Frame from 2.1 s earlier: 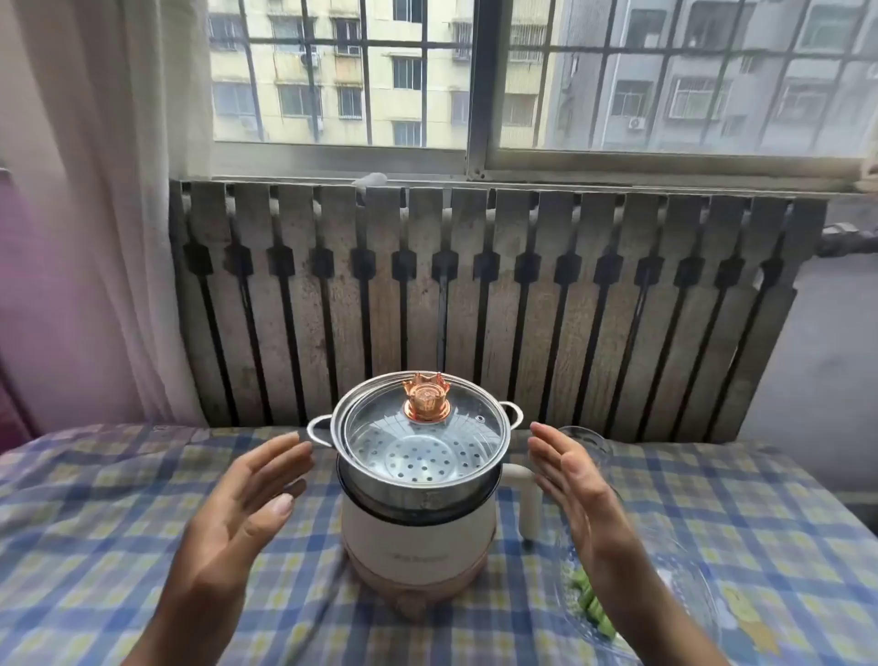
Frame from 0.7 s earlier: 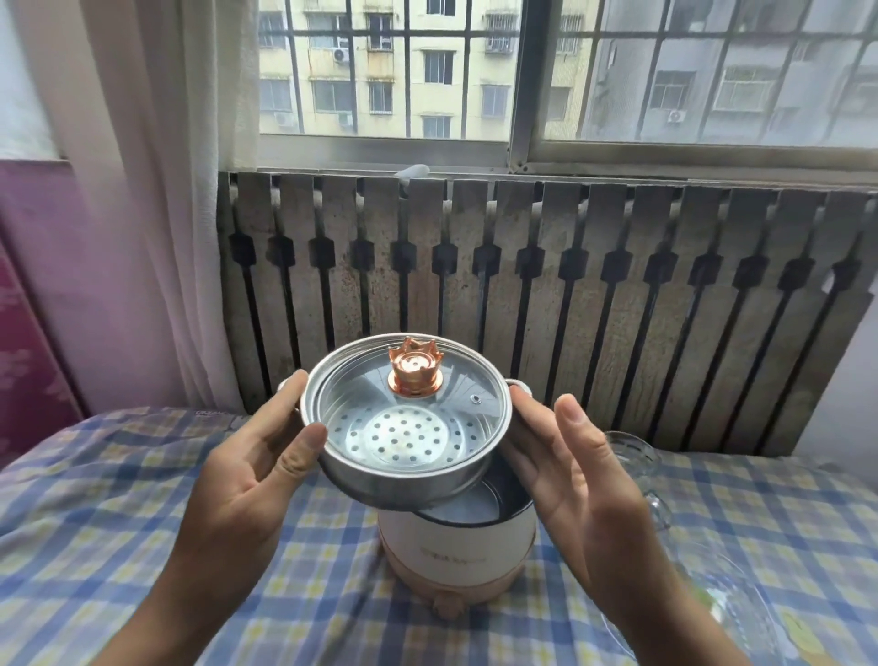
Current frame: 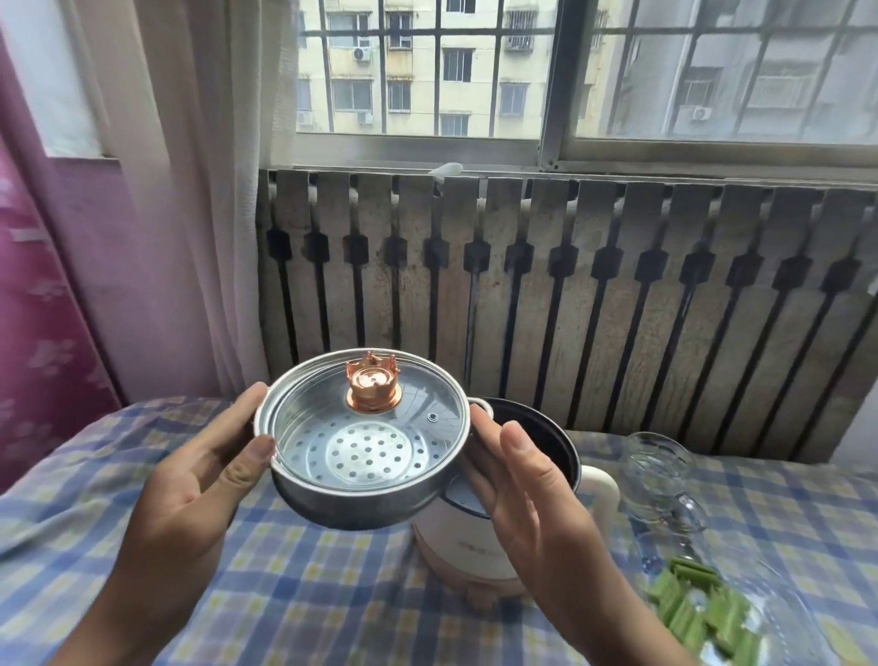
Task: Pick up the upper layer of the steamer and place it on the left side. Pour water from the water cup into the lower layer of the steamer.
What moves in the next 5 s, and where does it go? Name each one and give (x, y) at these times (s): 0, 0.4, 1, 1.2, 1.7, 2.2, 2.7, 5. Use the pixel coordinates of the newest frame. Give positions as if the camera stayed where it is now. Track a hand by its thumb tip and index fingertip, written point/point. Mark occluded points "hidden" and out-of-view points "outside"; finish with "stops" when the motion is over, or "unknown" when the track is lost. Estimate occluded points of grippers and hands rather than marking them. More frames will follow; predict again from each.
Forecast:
stainless steel steamer basket: (365, 444) (317, 456) (267, 491) (260, 518) (277, 542) (281, 548) (288, 553) (288, 553)
glass lid with copper crown knob: (368, 417) (320, 431) (270, 471) (264, 500) (280, 526) (284, 535) stops
left hand: (249, 450)/(255, 376) (206, 454)/(226, 405) (159, 496)/(187, 427) (158, 517)/(189, 453) (186, 514)/(227, 498) (186, 503)/(222, 506) (201, 464)/(226, 458) (232, 467)/(254, 451)
right hand: (481, 409)/(429, 391) (395, 471)/(382, 434) (340, 510)/(327, 453) (310, 511)/(322, 467) (376, 540)/(360, 497) (359, 544)/(333, 520) (456, 493)/(398, 521) (673, 492)/(696, 532)

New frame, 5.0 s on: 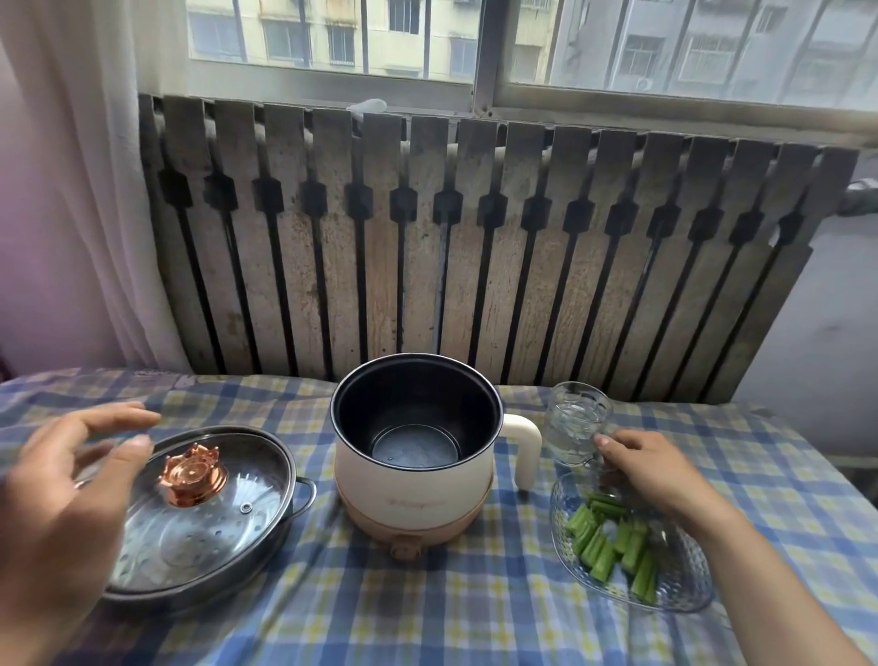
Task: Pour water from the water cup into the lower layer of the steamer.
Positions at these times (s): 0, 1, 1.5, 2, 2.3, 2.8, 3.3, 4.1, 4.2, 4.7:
clear glass mug: (575, 422) (566, 354) (507, 331) (472, 341) (441, 356) (421, 371) (425, 366) stops
right hand: (593, 436)/(612, 471) (588, 364)/(584, 382) (533, 340)/(536, 378) (500, 351)/(512, 387) (470, 370)/(482, 404) (448, 387)/(460, 411) (451, 380)/(464, 402) (459, 380)/(471, 392) stops

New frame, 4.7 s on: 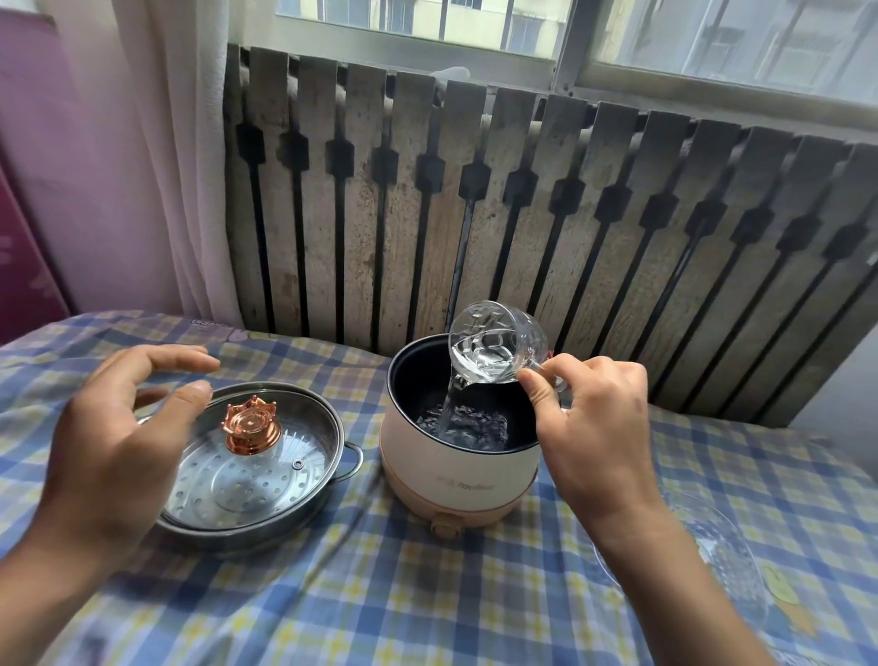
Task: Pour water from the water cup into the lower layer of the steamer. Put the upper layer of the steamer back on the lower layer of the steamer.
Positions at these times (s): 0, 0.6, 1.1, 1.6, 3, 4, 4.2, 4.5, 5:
stainless steel steamer basket: (248, 471) (248, 471) (248, 471) (248, 471) (248, 471) (243, 468) (240, 458) (242, 424) (256, 384)
glass lid with copper crown knob: (250, 453) (250, 453) (250, 453) (250, 453) (250, 453) (247, 450) (244, 437) (246, 400) (263, 359)
clear glass mug: (495, 343) (517, 333) (632, 334) (638, 410) (621, 420) stops
left hand: (187, 381)/(205, 355) (186, 383)/(198, 352) (183, 381)/(196, 351) (189, 379)/(199, 351) (178, 427)/(166, 405) (192, 428)/(176, 411) (170, 409)/(165, 393) (139, 362)/(162, 344) (108, 307)/(144, 294)
right hand: (524, 367)/(536, 378) (545, 356)/(547, 383) (664, 345)/(648, 387) (663, 418)/(659, 455) (412, 412)/(426, 409) (306, 494)/(308, 462) (316, 476)/(311, 444) (333, 449)/(344, 394) (381, 385)/(362, 346)

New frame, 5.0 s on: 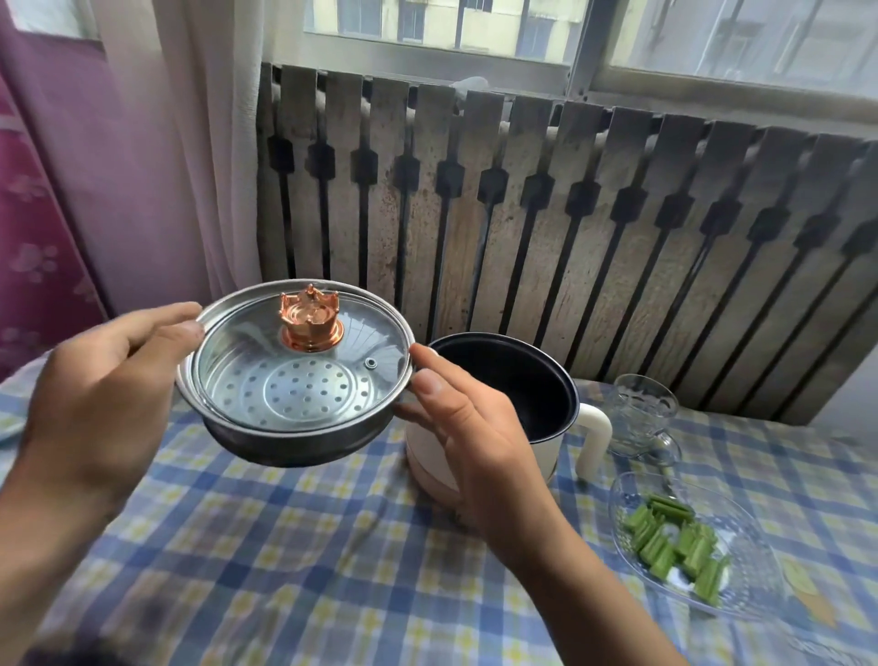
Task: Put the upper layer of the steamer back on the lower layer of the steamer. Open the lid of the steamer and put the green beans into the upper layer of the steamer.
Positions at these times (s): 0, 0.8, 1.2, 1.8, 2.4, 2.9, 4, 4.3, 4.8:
stainless steel steamer basket: (298, 378) (461, 341) (491, 356) (501, 377) stops
glass lid with copper crown knob: (305, 354) (467, 308) (498, 326) (510, 348) (508, 349) (518, 351) (507, 323) (435, 309) (282, 349)
clear dish of green beans: (687, 544) (687, 544) (687, 544) (687, 544) (687, 544) (687, 544) (680, 549) (690, 552) (723, 474)
left hand: (167, 308)/(196, 297) (367, 266)/(382, 314) (416, 286)/(418, 335) (429, 315)/(427, 359) (437, 315)/(415, 305) (528, 321)/(483, 259) (518, 291)/(486, 235) (446, 269)/(412, 207) (299, 313)/(266, 273)
right hand: (416, 376)/(394, 342) (596, 311)/(544, 307) (618, 326)/(567, 322) (625, 342)/(579, 338) (661, 348)/(657, 321) (737, 475)/(744, 476) (756, 526)/(720, 516) (757, 517)/(718, 515) (803, 446)/(745, 438)

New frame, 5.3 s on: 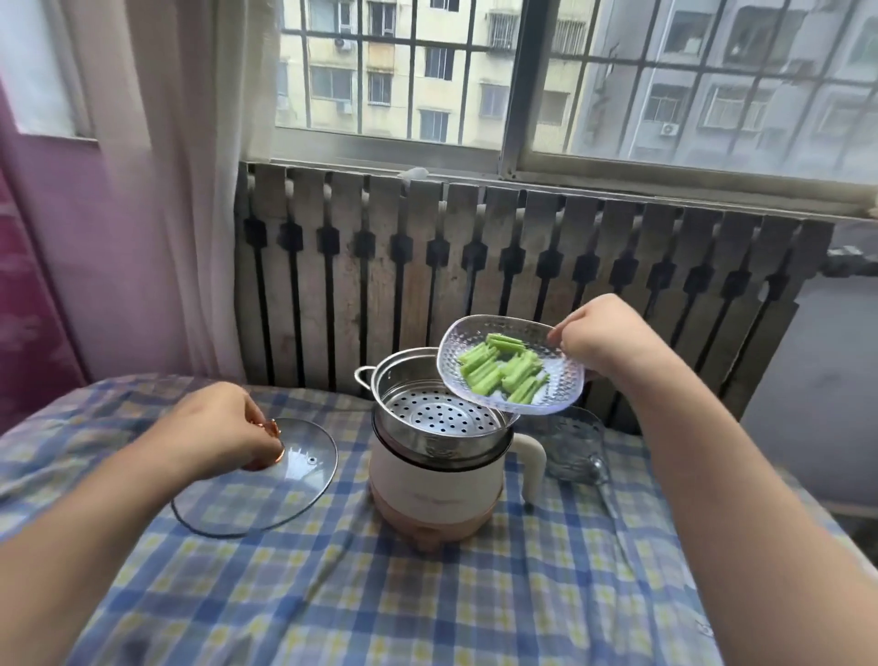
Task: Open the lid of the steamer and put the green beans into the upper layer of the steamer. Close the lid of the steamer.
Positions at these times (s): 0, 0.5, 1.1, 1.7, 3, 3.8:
glass lid with copper crown knob: (257, 475) (255, 514) (254, 531) (255, 509) (395, 355) (449, 390)
clear dish of green beans: (509, 365) (454, 391) (446, 406) stops
left hand: (265, 458)/(254, 462) (251, 501)/(248, 501) (269, 515)/(255, 504) (258, 486)/(240, 489) (410, 321)/(405, 301) (468, 369)/(460, 344)
right hand: (576, 338)/(557, 345) (518, 355)/(503, 362) (504, 374)/(494, 372) (545, 374)/(538, 360) (540, 481)/(540, 423) (536, 478)/(541, 419)

